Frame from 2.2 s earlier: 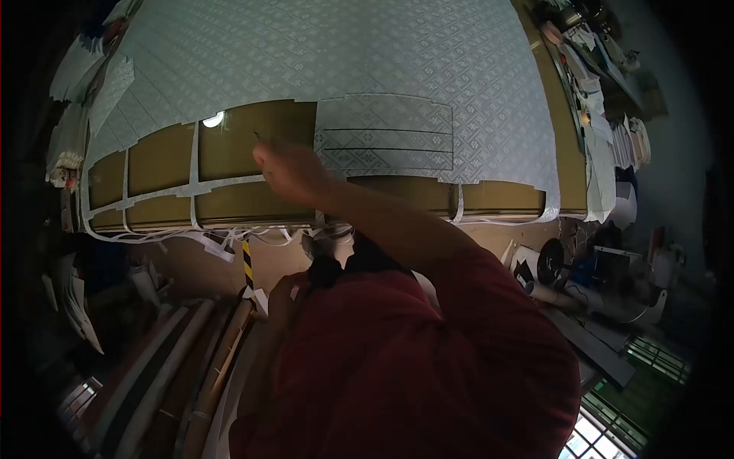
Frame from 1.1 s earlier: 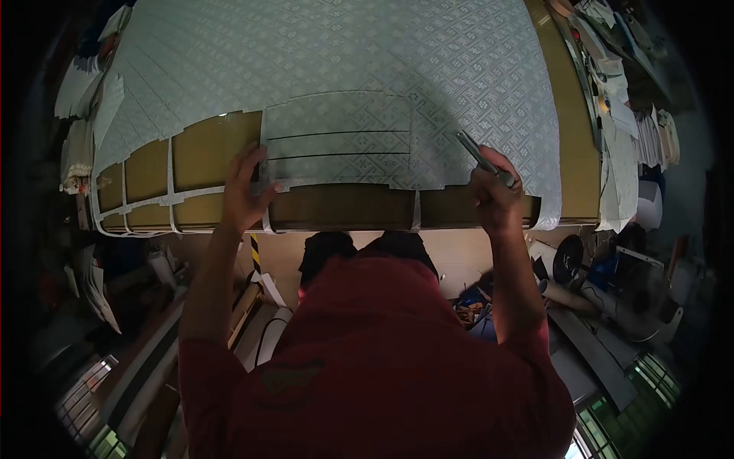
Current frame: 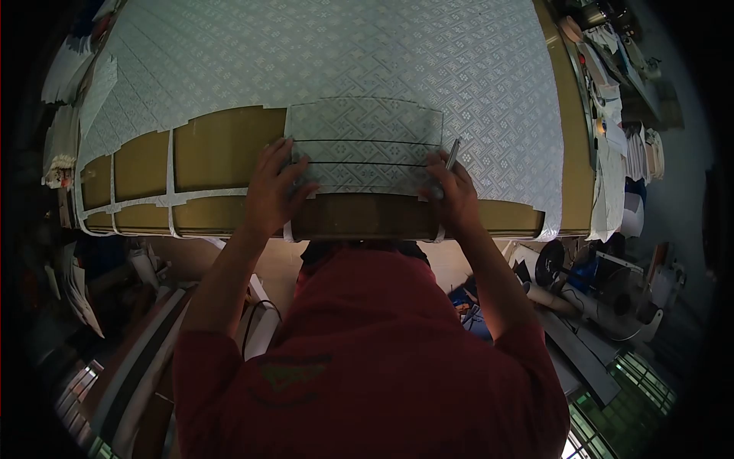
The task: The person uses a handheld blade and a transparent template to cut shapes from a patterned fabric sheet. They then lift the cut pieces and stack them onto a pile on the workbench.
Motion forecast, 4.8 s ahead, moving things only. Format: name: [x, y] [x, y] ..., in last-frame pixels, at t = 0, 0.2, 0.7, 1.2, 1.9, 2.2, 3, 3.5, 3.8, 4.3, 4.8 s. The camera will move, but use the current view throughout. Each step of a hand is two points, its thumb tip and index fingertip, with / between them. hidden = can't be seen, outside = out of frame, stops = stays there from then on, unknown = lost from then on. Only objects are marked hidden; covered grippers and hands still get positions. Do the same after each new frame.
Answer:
transparent template with black lines: [366, 146] [365, 143] [367, 142] [365, 142] [359, 144] [361, 146] [415, 141] [386, 142] stops
left hand: [313, 186]/[305, 160] [314, 186]/[305, 159] [314, 187]/[307, 159] [311, 186]/[302, 158] [305, 180]/[302, 160] [317, 161]/[326, 148] [360, 163]/[412, 171] [381, 165]/[409, 173] stops

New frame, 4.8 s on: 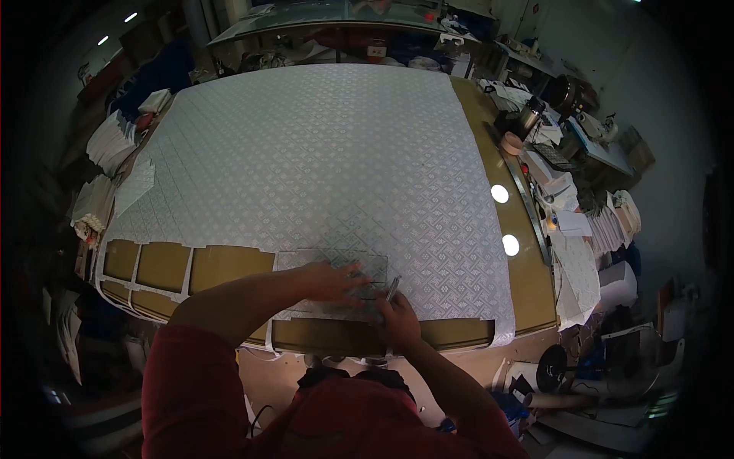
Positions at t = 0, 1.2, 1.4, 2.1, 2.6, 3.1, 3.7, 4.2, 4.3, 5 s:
metal utility knife: [392, 290] [389, 285] [378, 290] [369, 292] stops
left hand: [337, 300]/[359, 305] [335, 292]/[360, 306] [334, 290]/[355, 293] [325, 292]/[342, 289] [325, 292]/[343, 289] [330, 294]/[340, 284] stops
right hand: [371, 319]/[376, 297] [383, 314]/[378, 299] [372, 316]/[369, 301] [362, 327]/[362, 303] stops

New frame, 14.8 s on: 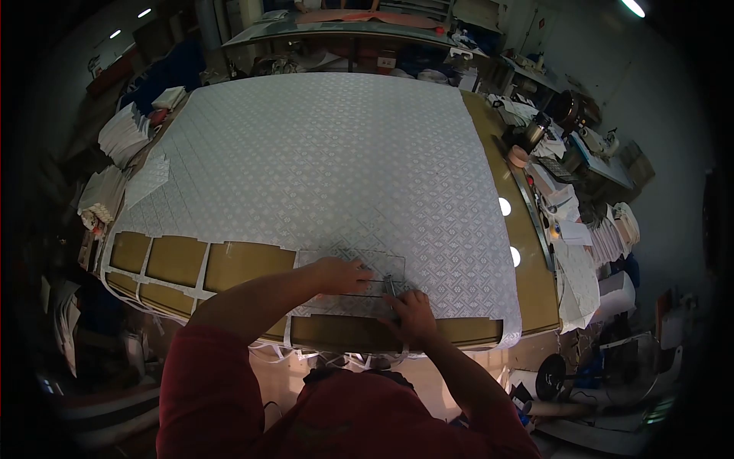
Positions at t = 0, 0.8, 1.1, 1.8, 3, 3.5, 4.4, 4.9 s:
metal utility knife: [393, 289] [579, 255] [595, 226] [445, 296] [417, 323] [421, 318] [418, 308] [416, 309]
left hand: [347, 289]/[363, 286] [353, 293]/[366, 284] [356, 290]/[365, 281] [351, 289]/[363, 285] [331, 282]/[373, 294] [325, 283]/[368, 293] [328, 286]/[371, 295] [333, 284]/[374, 296]
right hand: [383, 321]/[387, 296] [594, 277]/[583, 261] [591, 222]/[598, 214] [436, 307]/[438, 293] [412, 325]/[412, 318] [416, 323]/[415, 315] [415, 313]/[413, 308] [416, 314]/[412, 309]

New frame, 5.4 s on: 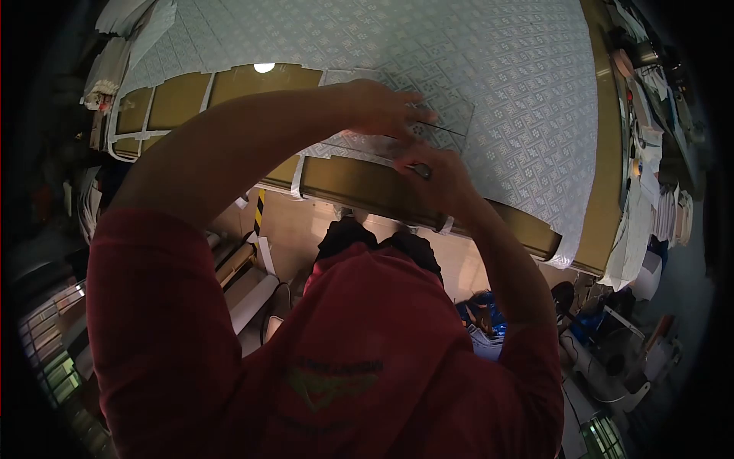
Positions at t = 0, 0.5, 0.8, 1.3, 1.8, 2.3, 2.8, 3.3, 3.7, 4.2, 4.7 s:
metal utility knife: [411, 166] [346, 183] [446, 222] [453, 248] [431, 298] [477, 248] [474, 213] [460, 216] [465, 209] [468, 210] [471, 197]
left hand: [379, 129]/[419, 146] [367, 125]/[420, 146] [376, 126]/[428, 148] [371, 129]/[421, 136] [382, 159]/[434, 168] [372, 134]/[423, 147] [368, 125]/[422, 149] [397, 141]/[427, 148] [400, 140]/[435, 146] [373, 124]/[426, 148] [354, 120]/[424, 147]
right hand: [405, 170]/[402, 165] [350, 195]/[343, 186] [439, 234]/[443, 217] [425, 265]/[436, 260] [418, 300]/[431, 290] [466, 249]/[474, 239] [465, 216]/[473, 212] [456, 217]/[460, 212] [463, 212]/[469, 209] [461, 208]/[468, 205] [467, 195]/[475, 194]

